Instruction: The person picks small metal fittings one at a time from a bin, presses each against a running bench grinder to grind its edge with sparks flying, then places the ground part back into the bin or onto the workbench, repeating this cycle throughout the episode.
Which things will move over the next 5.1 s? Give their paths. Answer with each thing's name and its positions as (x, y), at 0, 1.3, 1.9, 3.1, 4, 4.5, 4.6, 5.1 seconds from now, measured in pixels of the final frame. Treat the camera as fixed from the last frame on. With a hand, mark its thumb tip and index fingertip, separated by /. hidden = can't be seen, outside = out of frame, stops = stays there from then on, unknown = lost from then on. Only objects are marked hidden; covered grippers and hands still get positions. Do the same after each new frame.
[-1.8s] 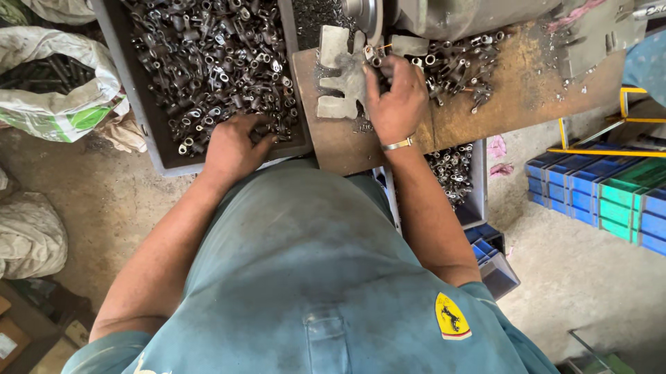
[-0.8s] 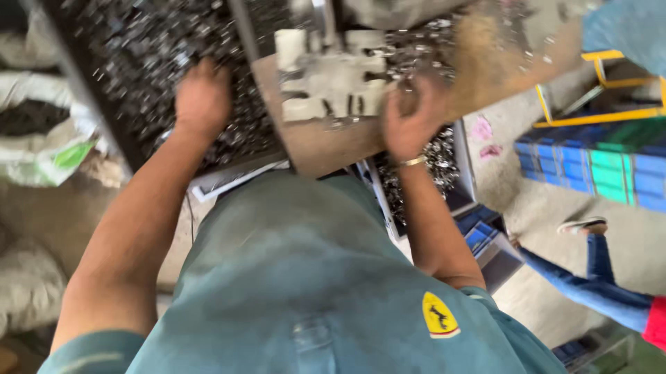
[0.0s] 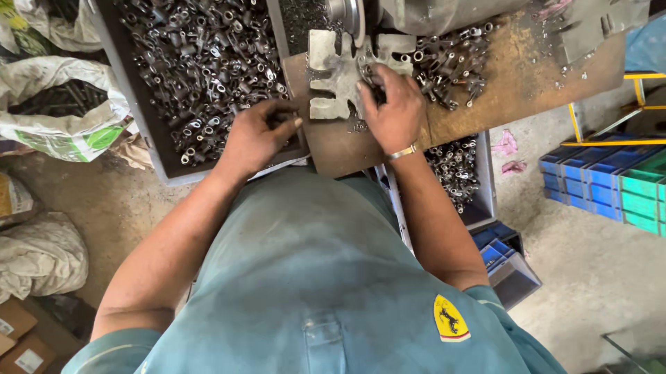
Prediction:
small metal fitting: (369, 75) (401, 67) hidden hidden hidden hidden hidden hidden
small metal fitting: hidden hidden (335, 112) (365, 70) hidden hidden hidden hidden
small metal fitting: hidden hidden hidden hidden (327, 108) (365, 67) (366, 58) (372, 52)
left hand: (297, 123)/(294, 109) (214, 45)/(214, 22) (315, 124)/(318, 106) (225, 77)/(226, 73) (321, 114)/(322, 97) (321, 113)/(319, 108) (317, 119)/(314, 113) (287, 131)/(280, 119)
right hand: (356, 85)/(373, 68) (399, 83)/(415, 77) (337, 121)/(350, 105) (368, 81)/(383, 75) (325, 134)/(340, 107) (360, 78)/(380, 65) (360, 70)/(380, 61) (365, 61)/(387, 55)

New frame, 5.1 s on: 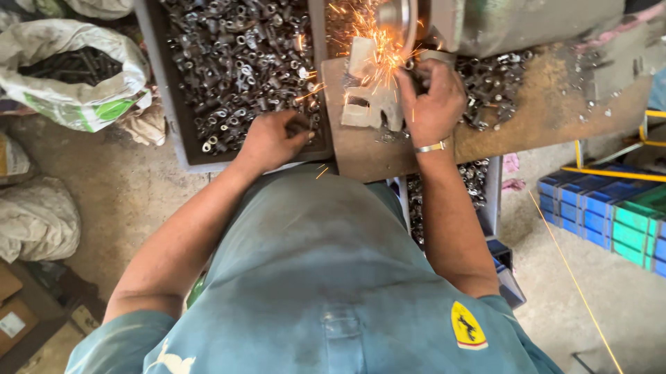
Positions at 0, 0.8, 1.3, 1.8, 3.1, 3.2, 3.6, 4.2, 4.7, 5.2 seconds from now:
small metal fitting: hidden (353, 133) (397, 75) (405, 65) hidden hidden hidden hidden hidden hidden
small metal fitting: hidden hidden hidden hidden (359, 111) (388, 89) (412, 67) (398, 66) (391, 72) hidden
left hand: (310, 130)/(303, 117) (336, 125)/(338, 118) (316, 131)/(313, 122) (314, 136)/(310, 126) (335, 115)/(340, 93) (322, 115)/(322, 94) (301, 143)/(301, 133) (297, 145)/(302, 134) (299, 129)/(302, 117) (358, 153)/(369, 114)
right hand: (398, 70)/(421, 68) (359, 142)/(376, 123) (389, 85)/(411, 78) (398, 73)/(425, 69) (364, 121)/(380, 107) (382, 102)/(400, 90) (404, 77)/(422, 74) (394, 74)/(417, 71) (391, 80)/(412, 77) (359, 158)/(369, 137)

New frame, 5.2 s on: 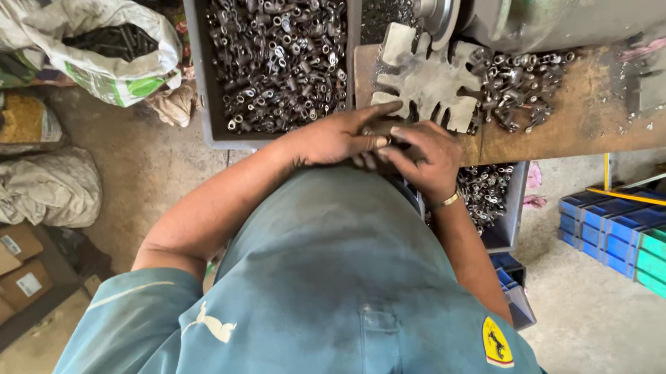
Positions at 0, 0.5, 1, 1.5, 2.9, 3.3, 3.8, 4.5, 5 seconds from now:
small metal fitting: (385, 139) (421, 95) (425, 86) (431, 66) hidden hidden hidden hidden hidden
small metal fitting: hidden hidden hidden hidden (428, 69) (438, 58) (425, 73) hidden hidden
small metal fitting: hidden hidden hidden hidden hidden hidden hidden (369, 111) (430, 58)
left hand: (382, 143)/(397, 106) (334, 115)/(334, 100) (336, 134)/(334, 125) (292, 97)/(289, 79) (346, 132)/(345, 114) (331, 140)/(331, 123) (295, 57)/(276, 33) (353, 114)/(354, 100) (340, 140)/(340, 126)
right hand: (382, 149)/(394, 129) (408, 98)/(427, 79) (410, 91)/(435, 75) (424, 74)/(446, 72) (420, 77)/(441, 72) (429, 66)/(455, 64) (428, 79)/(448, 77) (373, 121)/(387, 108) (427, 71)/(446, 67)

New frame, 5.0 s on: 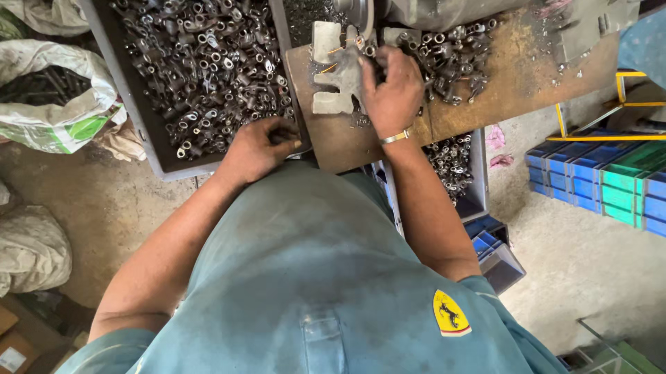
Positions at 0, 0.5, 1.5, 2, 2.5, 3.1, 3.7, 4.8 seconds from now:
small metal fitting: (365, 48) (379, 43) hidden hidden hidden hidden hidden hidden
small metal fitting: hidden hidden hidden (371, 68) (366, 47) (397, 72) hidden hidden
small metal fitting: hidden hidden hidden hidden hidden hidden (345, 106) (359, 61)
left hand: (296, 145)/(294, 131) (292, 149)/(287, 136) (216, 106)/(203, 93) (273, 136)/(263, 120) (256, 147)/(244, 144) (241, 142)/(233, 135) (308, 123)/(313, 111) (259, 135)/(257, 126)
right hand: (365, 61)/(382, 53) (370, 52)/(389, 47) (326, 122)/(333, 110) (367, 79)/(384, 66) (365, 56)/(386, 53) (384, 72)/(400, 65) (342, 113)/(354, 100) (363, 68)/(382, 63)

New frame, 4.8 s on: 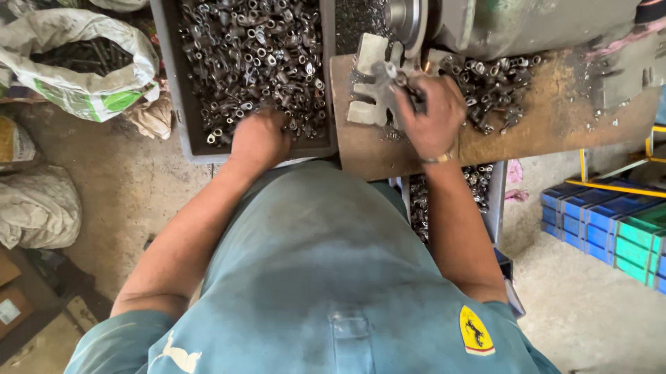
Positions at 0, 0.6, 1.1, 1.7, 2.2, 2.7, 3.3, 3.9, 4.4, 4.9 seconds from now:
small metal fitting: hidden hidden (354, 114) (406, 66) (395, 62) hidden hidden hidden hidden hidden
small metal fitting: hidden hidden hidden hidden hidden (300, 131) (349, 100) (406, 63) (388, 56) (432, 74)
left hand: (287, 133)/(286, 123) (268, 111)/(266, 100) (342, 125)/(345, 109) (266, 130)/(260, 110) (263, 125)/(259, 113) (286, 132)/(305, 105) (324, 112)/(332, 82) (329, 147)/(331, 128) (302, 105)/(293, 91) (308, 91)/(314, 66)
right hand: (400, 83)/(420, 81) (392, 122)/(401, 119) (358, 124)/(375, 110) (400, 72)/(421, 71) (389, 69)/(411, 66) (340, 142)/(350, 115) (364, 121)/(364, 111) (397, 71)/(417, 68) (386, 59)/(398, 50) (413, 85)/(428, 81)

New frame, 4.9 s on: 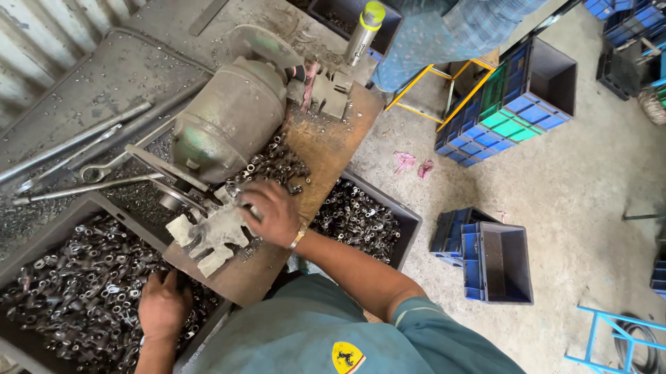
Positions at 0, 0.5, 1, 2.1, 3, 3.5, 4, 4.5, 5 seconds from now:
small metal fitting: hidden hidden (197, 283) (221, 206) (237, 212) hidden hidden hidden hidden
small metal fitting: hidden hidden hidden hidden hidden (215, 281) (227, 213) (225, 211) (224, 203)
left hand: (191, 280)/(178, 262) (163, 271)/(158, 265) (184, 282)/(196, 286) (235, 300)/(230, 291) (181, 311)/(183, 298) (203, 279)/(207, 284) (234, 287)/(231, 280) (237, 297)/(233, 289) (233, 300)/(230, 293)
right hand: (237, 212)/(242, 202) (228, 256)/(227, 247) (204, 296)/(197, 275) (224, 210)/(233, 197) (247, 213)/(249, 204) (236, 281)/(232, 258) (227, 220)/(233, 206) (221, 215)/(233, 204) (225, 209)/(235, 196)

